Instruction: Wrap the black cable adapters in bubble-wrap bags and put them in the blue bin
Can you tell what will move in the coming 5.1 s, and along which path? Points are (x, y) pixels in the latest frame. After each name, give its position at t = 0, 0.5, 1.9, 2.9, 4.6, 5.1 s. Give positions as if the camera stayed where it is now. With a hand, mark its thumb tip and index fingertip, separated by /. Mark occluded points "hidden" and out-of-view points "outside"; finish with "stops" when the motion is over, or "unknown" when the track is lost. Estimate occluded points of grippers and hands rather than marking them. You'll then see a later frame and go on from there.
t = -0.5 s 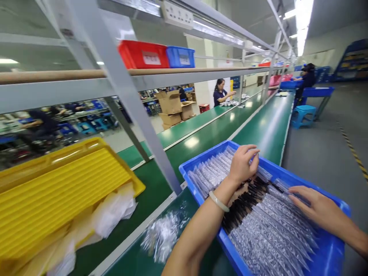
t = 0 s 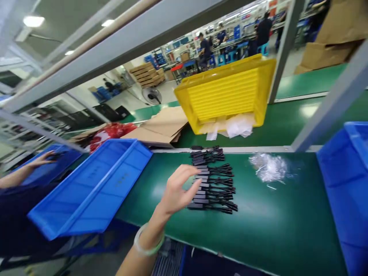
black cable adapter: (197, 207) (198, 214) (196, 220) (197, 222) hidden hidden
left hand: (203, 182)/(206, 177) (188, 217)/(192, 214) (188, 221)/(202, 207) (191, 228)/(205, 210) unknown

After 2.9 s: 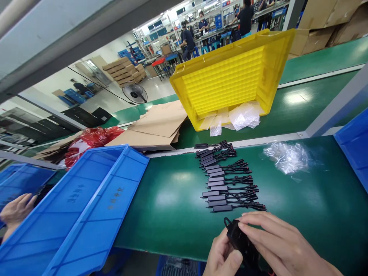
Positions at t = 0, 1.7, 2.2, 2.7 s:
blue and orange tape dispenser: hidden hidden outside (179, 201)

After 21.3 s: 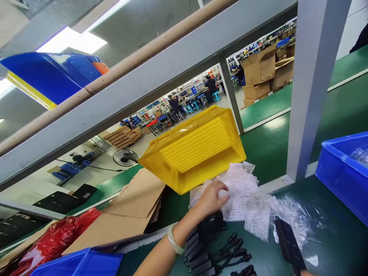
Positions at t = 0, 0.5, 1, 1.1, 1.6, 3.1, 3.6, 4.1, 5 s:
black cable adapter: hidden (308, 272) outside outside outside outside outside outside outside
bubble-wrap bag: hidden (227, 222) outside outside outside outside outside outside outside
pile of bubble-wrap bags: (237, 193) (229, 195) stops
left hand: (229, 198)/(230, 193) (216, 231)/(219, 235) outside outside outside unknown

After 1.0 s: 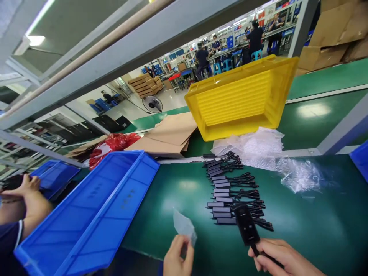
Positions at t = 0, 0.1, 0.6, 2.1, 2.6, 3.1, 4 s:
black cable adapter: (246, 225) (231, 236) (228, 259) outside outside outside outside
black cable adapter: (226, 221) (226, 221) (226, 221) hidden hidden (239, 245) (242, 248)
bubble-wrap bag: (185, 226) (193, 234) (200, 233) outside outside outside outside
left hand: (198, 243)/(197, 250) (205, 244)/(204, 252) (213, 256)/(217, 262) unknown
right hand: (252, 257)/outside (250, 267)/outside outside outside outside (329, 218)/(322, 214) (258, 259)/(247, 265)

